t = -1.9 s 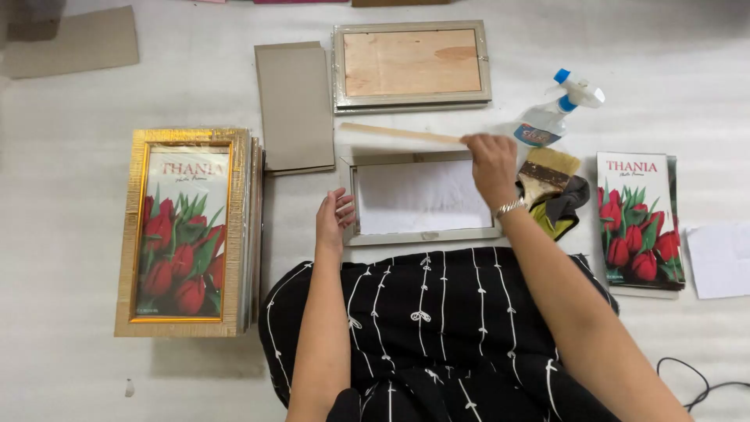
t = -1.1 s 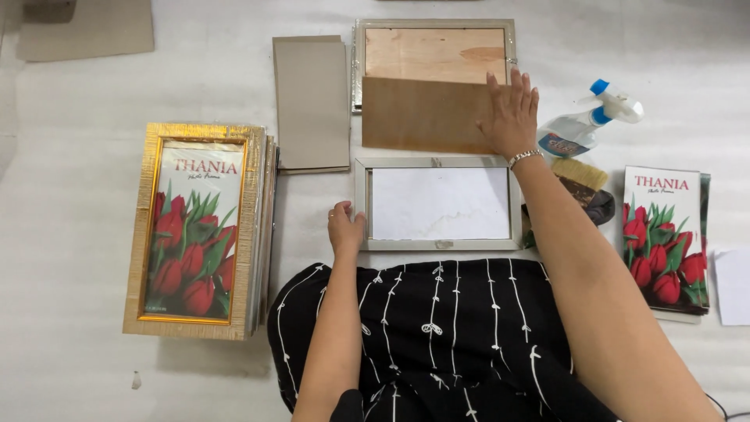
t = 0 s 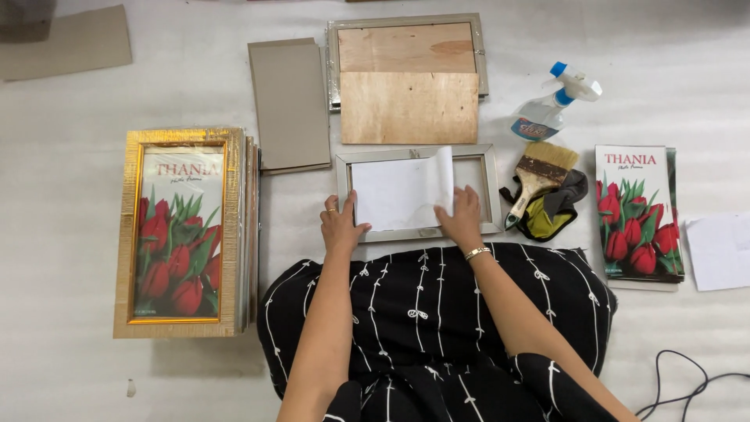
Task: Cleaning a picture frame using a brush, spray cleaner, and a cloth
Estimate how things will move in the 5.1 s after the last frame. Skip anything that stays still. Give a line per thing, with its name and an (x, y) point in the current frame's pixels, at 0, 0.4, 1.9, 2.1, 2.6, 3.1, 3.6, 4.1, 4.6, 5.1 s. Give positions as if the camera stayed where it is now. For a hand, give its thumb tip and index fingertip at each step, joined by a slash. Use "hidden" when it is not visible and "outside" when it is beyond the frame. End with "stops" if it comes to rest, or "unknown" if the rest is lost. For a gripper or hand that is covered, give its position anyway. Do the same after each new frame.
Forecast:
white paper sheet: (404, 192) (419, 189) (290, 94) stops
wide paintbrush: (539, 176) (539, 176) (539, 176) (539, 176) (539, 176) (539, 176) (540, 162) (565, 162) (535, 187) (507, 141)
left hand: (369, 227)/(353, 194) (369, 225)/(352, 193) (342, 203)/(339, 200) (342, 198)/(338, 198) (351, 206)/(337, 199) (354, 216)/(338, 203) (351, 215)/(336, 202) (342, 212)/(332, 205) (348, 204)/(312, 201) (342, 201)/(309, 206)
right hand: (435, 209)/(455, 189) (464, 202)/(475, 198) (279, 163)/(288, 164) (329, 176)/(328, 174) (501, 217)/(511, 202) (484, 207)/(500, 198) (510, 196)/(522, 189) (573, 166)/(597, 162) (525, 186)/(529, 172) (494, 141)/(500, 136)

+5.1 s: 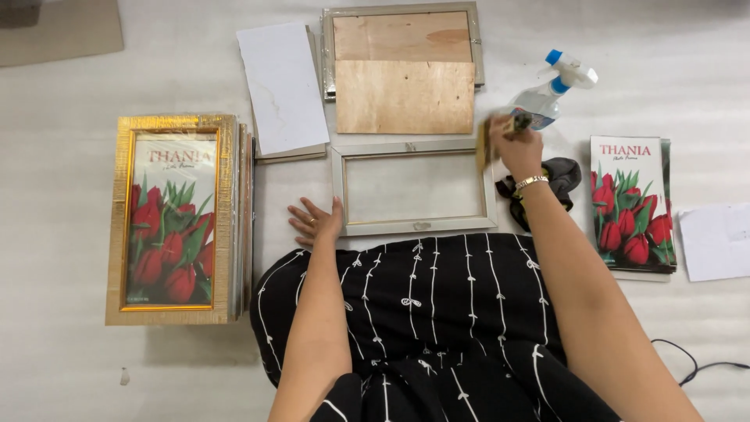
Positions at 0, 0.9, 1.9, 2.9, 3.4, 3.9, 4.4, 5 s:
wide paintbrush: (499, 135) (391, 155) (408, 153) (353, 210) (505, 185) (481, 168) (444, 184) (404, 160)
right hand: (488, 135)/(494, 130) (400, 168)/(390, 150) (412, 147)/(415, 136) (350, 219)/(357, 209) (500, 202)/(509, 189) (477, 165)/(475, 152) (443, 182)/(439, 169) (403, 164)/(400, 150)

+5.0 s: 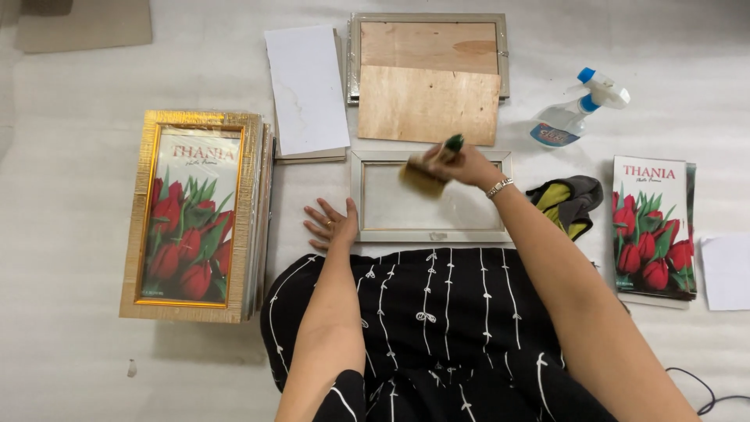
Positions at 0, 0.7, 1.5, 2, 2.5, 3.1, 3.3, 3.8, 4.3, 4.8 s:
wide paintbrush: (430, 168) (409, 135) (389, 198) (385, 138) (494, 169) (385, 182) (427, 183) (441, 191) (475, 202) (406, 207)
right hand: (426, 171)/(424, 157) (406, 148)/(404, 133) (381, 200)/(380, 189) (375, 141)/(382, 126) (493, 169)/(502, 159) (384, 180)/(390, 167) (428, 183)/(437, 174) (437, 196)/(441, 181) (478, 203)/(482, 190) (405, 208)/(407, 193)

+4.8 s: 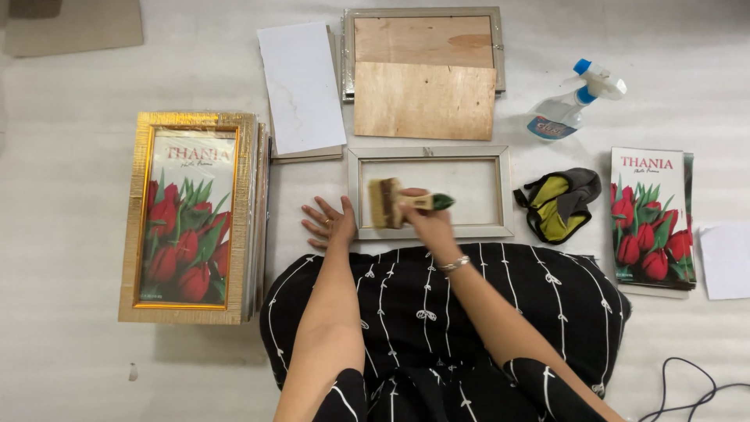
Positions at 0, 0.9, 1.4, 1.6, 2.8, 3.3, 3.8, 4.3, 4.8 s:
wide paintbrush: (401, 203) (405, 206) (497, 206) (504, 196) (381, 166) (517, 167) (383, 161) (530, 162) (377, 166)
right hand: (399, 204)/(401, 189) (400, 207)/(406, 197) (497, 213)/(502, 202) (496, 196)/(498, 184) (379, 164)/(383, 152) (525, 170)/(536, 162) (381, 158)/(384, 147) (528, 157)/(536, 150) (376, 164)/(379, 153)

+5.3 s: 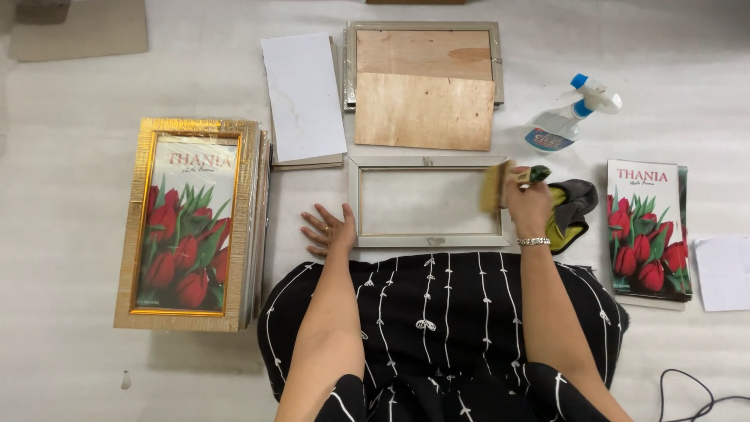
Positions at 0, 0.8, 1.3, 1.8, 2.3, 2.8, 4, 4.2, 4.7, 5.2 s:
wide paintbrush: (509, 183) (497, 206) (384, 214) (525, 215) (375, 219) (510, 220) (477, 151) (438, 204) (421, 160) (406, 143)
right hand: (510, 179)/(518, 177) (495, 211)/(503, 201) (382, 214)/(385, 202) (519, 218)/(523, 207) (380, 225)/(375, 213) (497, 227)/(520, 216) (475, 161)/(473, 147) (441, 205)/(435, 193) (420, 170)/(417, 160) (407, 153)/(404, 141)

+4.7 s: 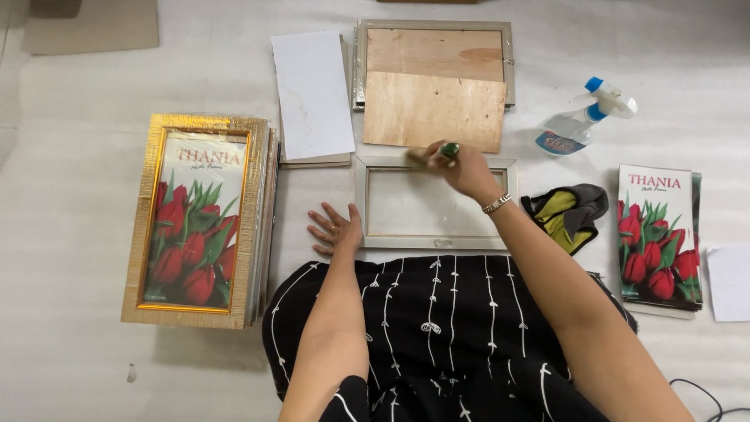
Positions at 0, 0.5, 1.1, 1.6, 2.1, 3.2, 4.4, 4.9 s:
wide paintbrush: (431, 157) (416, 140) (401, 133) (390, 166) (411, 166) (449, 188) (534, 208) (407, 217)
right hand: (430, 167)/(427, 157) (417, 150)/(414, 138) (399, 146)/(399, 133) (390, 156)/(397, 153) (408, 163)/(414, 159) (449, 187)/(459, 185) (525, 209)/(531, 201) (410, 223)/(410, 208)

